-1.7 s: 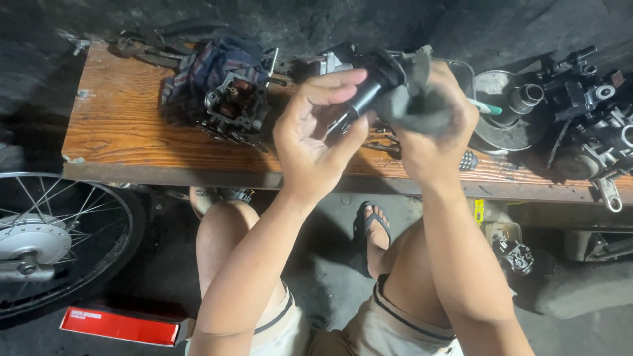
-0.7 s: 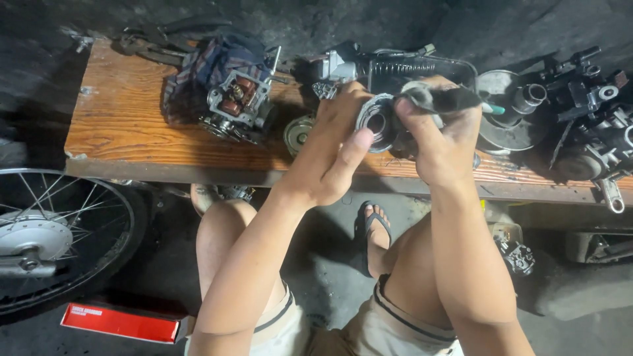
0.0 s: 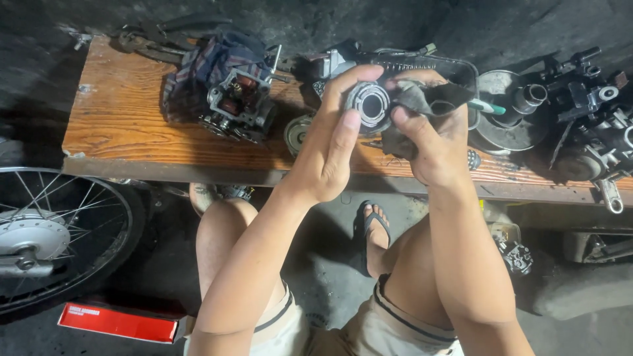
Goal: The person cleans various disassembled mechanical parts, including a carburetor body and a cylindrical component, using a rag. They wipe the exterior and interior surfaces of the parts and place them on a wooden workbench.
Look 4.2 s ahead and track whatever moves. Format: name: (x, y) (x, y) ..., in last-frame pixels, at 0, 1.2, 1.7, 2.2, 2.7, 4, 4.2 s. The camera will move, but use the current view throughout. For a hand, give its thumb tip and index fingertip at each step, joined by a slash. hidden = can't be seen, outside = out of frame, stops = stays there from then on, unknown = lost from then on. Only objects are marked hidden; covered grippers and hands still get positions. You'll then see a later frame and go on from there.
black carburetor slide with diaphragm and needle: (369, 106) (373, 96) (379, 110) (382, 99) (368, 101) (358, 89) (359, 94)
grey rag: (417, 111) (418, 98) (410, 108) (460, 67) (395, 109) (398, 107) (416, 102)
left hand: (355, 113)/(375, 72) (371, 131)/(366, 81) (386, 137)/(364, 113) (380, 127)/(351, 85) (383, 128)/(356, 92) (361, 118)/(353, 74) (369, 115)/(356, 69)
right hand: (400, 116)/(404, 83) (433, 104)/(419, 72) (400, 108)/(402, 86) (503, 77)/(468, 33) (380, 111)/(389, 87) (381, 118)/(384, 98) (404, 93)/(412, 80)

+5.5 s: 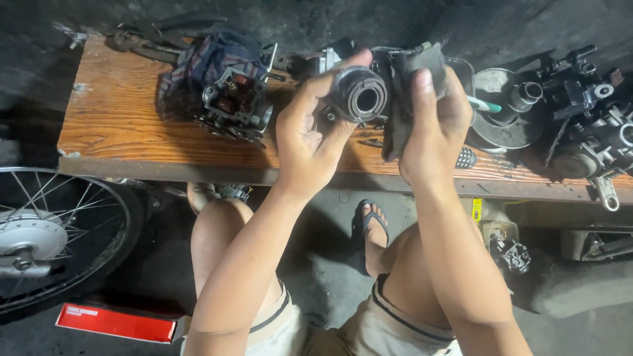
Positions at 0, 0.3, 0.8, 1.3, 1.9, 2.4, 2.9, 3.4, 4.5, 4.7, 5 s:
black carburetor slide with diaphragm and needle: (360, 96) (372, 109) (387, 92) (367, 104) (366, 103) (369, 114) (394, 133) (376, 108) (379, 117) (385, 117) (389, 115)
grey rag: (408, 94) (414, 110) (423, 114) (404, 116) (412, 125) (421, 99) (426, 88) (403, 70) (358, 93) (356, 98) (357, 101)
left hand: (371, 115)/(358, 75) (369, 123)/(368, 98) (357, 110)/(373, 70) (359, 107)/(354, 115) (373, 132)/(346, 50) (378, 136)/(359, 70) (389, 154)/(387, 92) (381, 126)/(370, 70) (368, 116)/(343, 105) (369, 118)/(339, 113) (372, 117)/(338, 116)
right hand: (417, 80)/(408, 66) (401, 109)/(391, 84) (404, 102)/(418, 80) (392, 121)/(399, 101) (392, 129)/(400, 113) (442, 97)/(427, 61) (408, 88)/(419, 70) (409, 105)/(399, 73) (380, 123)/(378, 65) (373, 129)/(376, 67) (365, 131)/(377, 70)

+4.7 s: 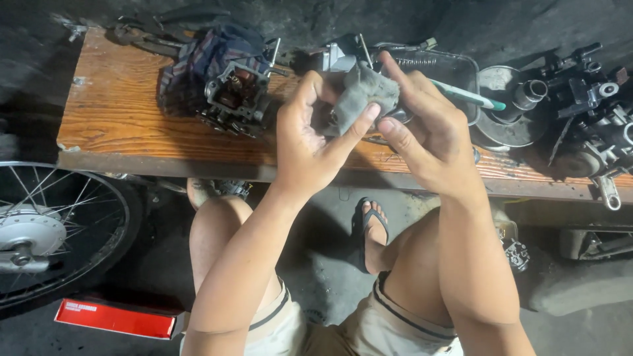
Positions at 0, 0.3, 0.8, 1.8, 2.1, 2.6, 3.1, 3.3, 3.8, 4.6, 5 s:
black carburetor slide with diaphragm and needle: (391, 115) (395, 113) (397, 107) (395, 84) (383, 98) (375, 97) (390, 93) (386, 97) (359, 104) (364, 91) (389, 115)
grey rag: (362, 95) (363, 98) (356, 87) (332, 113) (336, 86) (350, 89) (309, 97) (335, 103) (322, 107) (423, 78) (434, 84)
left hand: (375, 115)/(344, 110) (377, 115)/(343, 113) (367, 100)/(340, 88) (348, 94)/(346, 80) (323, 83)/(329, 49) (347, 98)/(345, 63) (300, 77)/(294, 46) (335, 90)/(343, 64) (353, 105)/(365, 80) (376, 114)/(368, 65) (396, 139)/(399, 92)
right hand: (378, 126)/(382, 64) (369, 128)/(383, 67) (369, 127)/(391, 68) (383, 114)/(420, 80) (376, 126)/(409, 84) (374, 122)/(403, 81) (379, 116)/(416, 93) (372, 126)/(413, 88) (341, 137)/(362, 74) (416, 102)/(444, 92) (421, 97)/(448, 65)

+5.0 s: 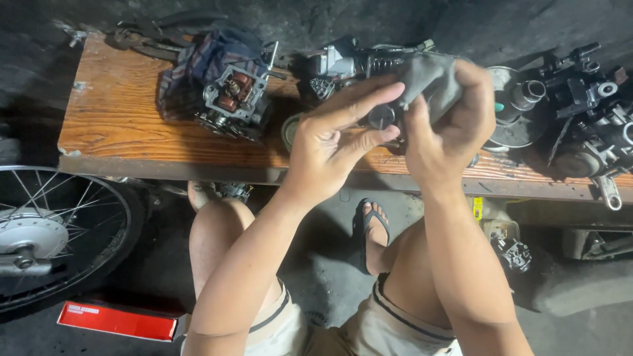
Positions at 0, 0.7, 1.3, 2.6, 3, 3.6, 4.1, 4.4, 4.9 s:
black carburetor slide with diaphragm and needle: (386, 116) (382, 111) (361, 75) (364, 90) (367, 83) (373, 107) (346, 97) (336, 84) (226, 56)
grey rag: (430, 85) (431, 88) (420, 102) (427, 88) (442, 61) (416, 79) (377, 81) (371, 89) (357, 53)
left hand: (394, 139)/(396, 93) (390, 127)/(389, 91) (368, 108)/(363, 71) (368, 107)/(355, 76) (356, 114)/(336, 73) (362, 118)/(360, 84) (346, 116)/(342, 90) (342, 111)/(326, 73) (253, 95)/(206, 66)
right hand: (418, 98)/(444, 66) (421, 93)/(465, 69) (408, 121)/(428, 85) (429, 94)/(468, 71) (456, 64)/(462, 38) (405, 87)/(421, 64) (369, 118)/(361, 80) (383, 123)/(367, 93) (352, 67)/(358, 42)

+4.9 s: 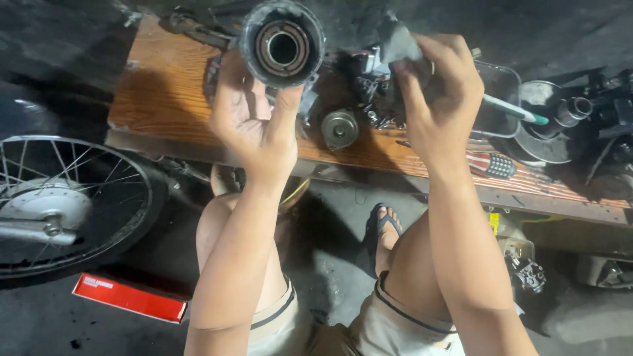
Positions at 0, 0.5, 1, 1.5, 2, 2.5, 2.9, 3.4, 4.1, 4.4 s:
black carburetor slide with diaphragm and needle: (283, 45) (276, 59) (326, 68) (363, 97) (378, 104) (386, 113) (397, 97) (399, 95) (392, 106) (374, 102)
grey rag: (403, 54) (352, 27) (356, 41) stops
metal carburetor body: (307, 102) (307, 102) (307, 102) (300, 88) (293, 74) (286, 61) (307, 80) (316, 89) stops
left hand: (301, 86)/(263, 53) (295, 92)/(264, 58) (319, 91)/(302, 59) (334, 101)/(344, 74) (304, 88)/(284, 67) (288, 76)/(280, 21) (320, 116)/(311, 28) (334, 134)/(312, 45) (325, 123)/(311, 54) (335, 114)/(310, 70)
right hand: (398, 68)/(409, 43) (378, 39)/(368, 21) (367, 50)/(357, 18) (369, 104)/(371, 78) (387, 111)/(390, 92) (390, 122)/(392, 106) (402, 98)/(390, 100) (406, 101)/(389, 84) (396, 109)/(394, 94) (388, 102)/(384, 89)

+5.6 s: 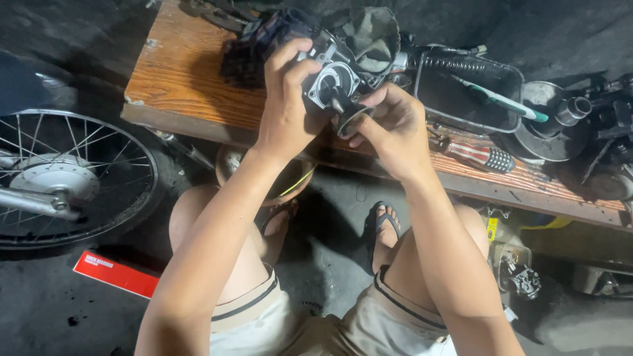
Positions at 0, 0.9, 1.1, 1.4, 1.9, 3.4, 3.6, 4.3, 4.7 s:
black carburetor slide with diaphragm and needle: (349, 116) (360, 95) (360, 95) (359, 94) (368, 97) (406, 92) (367, 71) (389, 88) (388, 88)
metal carburetor body: (329, 77) (335, 75) (338, 74) (335, 73) (334, 83) (364, 77) (360, 70) (380, 84) (383, 84)
left hand: (341, 101)/(318, 64) (346, 103)/(332, 66) (353, 105)/(336, 67) (346, 105)/(333, 66) (344, 115)/(331, 48) (387, 115)/(357, 41) (373, 113)/(341, 45) (391, 127)/(357, 51) (400, 119)/(395, 105)
right hand: (354, 119)/(365, 110) (363, 93)/(369, 96) (362, 94)/(372, 96) (361, 92)/(370, 95) (373, 94)/(372, 94) (421, 90)/(420, 69) (420, 100)/(432, 54) (365, 123)/(408, 59) (374, 119)/(407, 68)

